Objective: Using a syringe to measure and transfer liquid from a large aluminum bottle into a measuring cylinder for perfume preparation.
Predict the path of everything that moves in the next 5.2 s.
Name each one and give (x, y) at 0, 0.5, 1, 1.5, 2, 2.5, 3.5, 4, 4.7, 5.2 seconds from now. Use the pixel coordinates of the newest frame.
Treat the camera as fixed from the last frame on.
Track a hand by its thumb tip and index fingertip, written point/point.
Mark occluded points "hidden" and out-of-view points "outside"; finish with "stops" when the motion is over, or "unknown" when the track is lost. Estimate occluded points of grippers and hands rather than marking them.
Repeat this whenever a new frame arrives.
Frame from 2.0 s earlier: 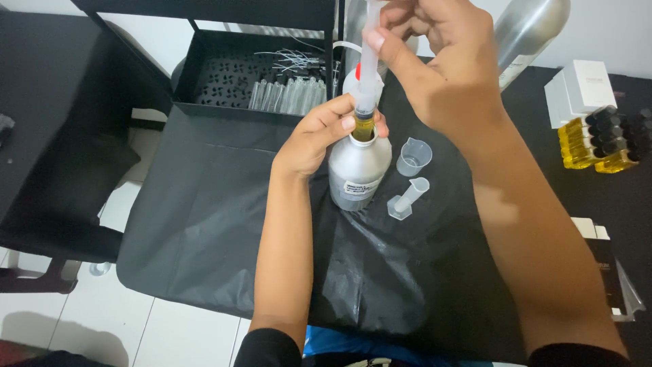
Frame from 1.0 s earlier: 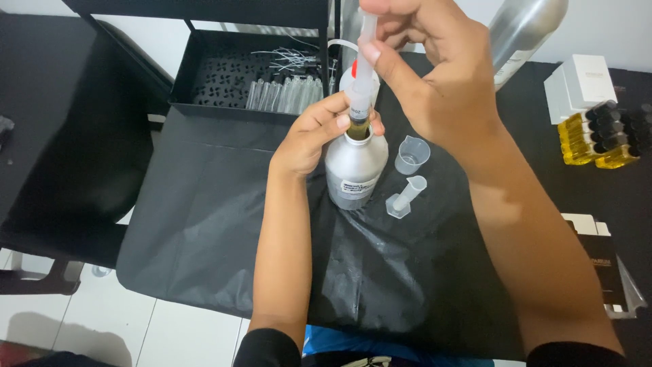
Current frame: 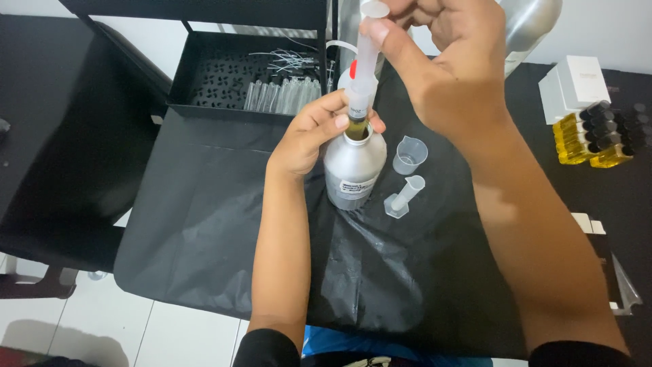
clear plastic syringe with tube: (362, 85) (380, 78) (485, 57) (605, 85) (635, 152) (576, 174) (526, 209) (570, 213) (570, 210) (576, 205)
small plastic measuring cylinder: (404, 196) (404, 196) (404, 196) (404, 196) (404, 196) (409, 194) (411, 195) (428, 204) (431, 205) (433, 208)
left hand: (348, 118)/(376, 112) (356, 107)/(366, 89) (270, 134)/(286, 106) (375, 259)/(367, 229) (415, 220)/(396, 182) (409, 208)/(408, 187) (410, 204)/(414, 187) (418, 209)/(429, 193) (423, 212)/(431, 194) (426, 214)/(434, 198)
right hand: (373, 22)/(386, 17) (367, 87)/(359, 45) (468, 57)/(517, 31) (607, 83)/outside outside (585, 171)/(617, 155) (650, 208)/(535, 222) outside/(584, 216) outside/(601, 205) outside/(615, 193)

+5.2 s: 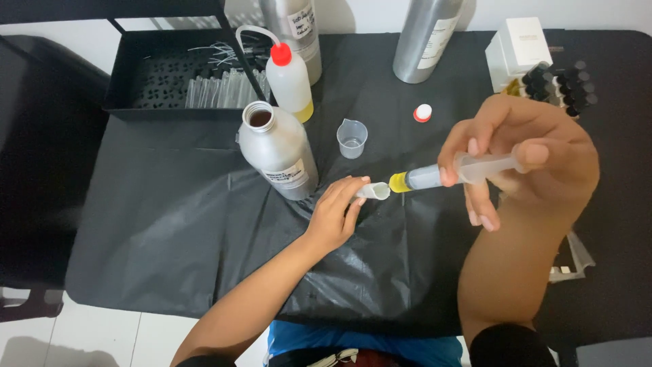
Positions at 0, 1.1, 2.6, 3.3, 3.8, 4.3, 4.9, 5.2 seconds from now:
clear plastic syringe with tube: (440, 174) (422, 177) (433, 180) (440, 178) (435, 182) (426, 182) (417, 161) (415, 153)
right hand: (522, 152)/(476, 157) (475, 164)/(465, 161) (494, 150)/(419, 152) (546, 130)/(425, 149) (502, 130)/(432, 145) (464, 148)/(436, 138) (448, 152)/(431, 130) (442, 139)/(427, 123)

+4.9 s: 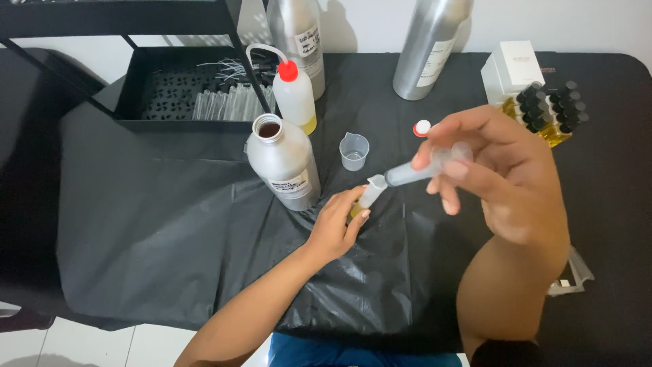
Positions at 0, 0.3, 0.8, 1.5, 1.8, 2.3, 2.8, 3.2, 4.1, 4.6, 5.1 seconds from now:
clear plastic syringe with tube: (420, 169) (418, 162) (414, 175) (410, 175) (422, 169) (428, 184) (427, 201) (423, 202) (428, 200) (433, 191) (403, 169)
small plastic measuring cylinder: (367, 198) (364, 198) (361, 209) (365, 209) (369, 214) (376, 215) (372, 211) (372, 211) (375, 209) (371, 207) (360, 203)
left hand: (365, 212)/(368, 190) (363, 210)/(365, 190) (367, 214)/(372, 196) (367, 216)/(374, 198) (371, 220)/(377, 202) (374, 221)/(382, 202) (371, 219)/(379, 199) (372, 218)/(379, 199) (371, 218)/(379, 198) (371, 217)/(378, 197) (366, 214)/(367, 195)
right hand: (448, 161)/(433, 141) (443, 148)/(428, 134) (438, 143)/(416, 141) (444, 147)/(397, 156) (460, 134)/(401, 142) (476, 152)/(407, 196) (489, 193)/(406, 218) (516, 200)/(403, 220) (461, 184)/(432, 220) (456, 175)/(446, 213) (417, 167)/(387, 175)

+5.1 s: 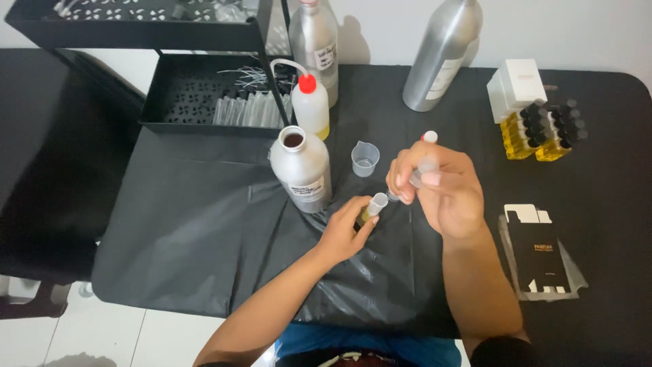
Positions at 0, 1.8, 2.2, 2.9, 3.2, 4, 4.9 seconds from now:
clear plastic syringe with tube: (414, 181) (407, 180) (407, 182) (399, 175) (409, 183) (478, 193) (464, 131)
small plastic measuring cylinder: (373, 208) (371, 209) (371, 209) (368, 211) (370, 213) (375, 217) (357, 201)
left hand: (375, 218)/(377, 201) outside (410, 287)/(393, 286) (379, 216)/(373, 195) (377, 218)/(379, 202) (380, 225)/(383, 213) (361, 208)/(368, 205)
right hand: (426, 180)/(399, 186) (417, 174)/(394, 183) (418, 180)/(396, 186) (413, 164)/(382, 161) (436, 164)/(387, 148) (552, 195)/(485, 167) (462, 125)/(568, 75)

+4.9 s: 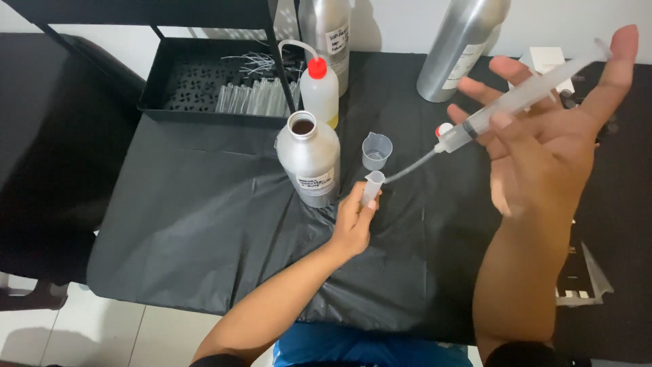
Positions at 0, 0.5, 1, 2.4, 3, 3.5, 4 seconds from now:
clear plastic syringe with tube: (499, 110) (445, 123) (419, 141) (402, 140) stops
small plastic measuring cylinder: (371, 191) (368, 191) (365, 192) (350, 199) (398, 175) (435, 161) (429, 160)
left hand: (373, 199)/(379, 197) (372, 199)/(378, 193) (367, 198)/(376, 196) (360, 201)/(370, 190) (377, 201)/(378, 172) (389, 202)/(385, 171) (387, 203)/(382, 176)
right hand: (500, 102)/(627, 44) (434, 132)/(467, 69) (416, 146)/(439, 104) (362, 205)/(347, 181) (415, 170)/(412, 152) (455, 153)/(450, 135) (445, 151)/(441, 136)

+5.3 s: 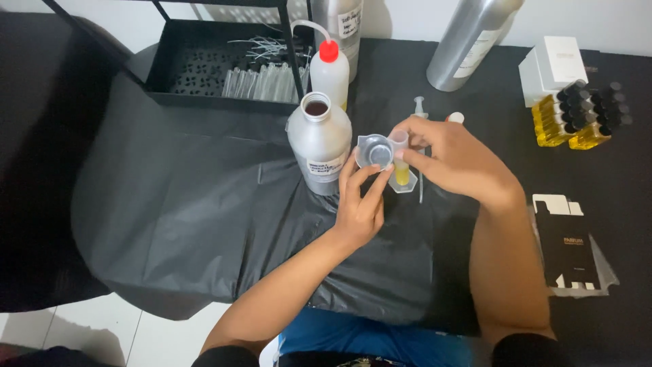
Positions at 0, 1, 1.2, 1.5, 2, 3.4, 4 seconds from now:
small plastic measuring cylinder: (401, 162) (420, 158) (423, 157) (429, 162) (433, 165) (440, 167) (450, 161)
small clear plastic beaker: (374, 153) (386, 180) (383, 178) (381, 175) (381, 179) (391, 185) (392, 185)
left hand: (375, 185)/(390, 165) (392, 197)/(375, 164) (387, 196)/(365, 164) (390, 200)/(359, 168) (387, 200)/(364, 176) (396, 206)/(373, 180) (395, 206)/(373, 180)
right hand: (403, 153)/(391, 143) (420, 153)/(410, 143) (424, 154)/(412, 139) (419, 167)/(406, 150) (421, 176)/(417, 164) (420, 184)/(401, 166) (420, 182)/(400, 170)

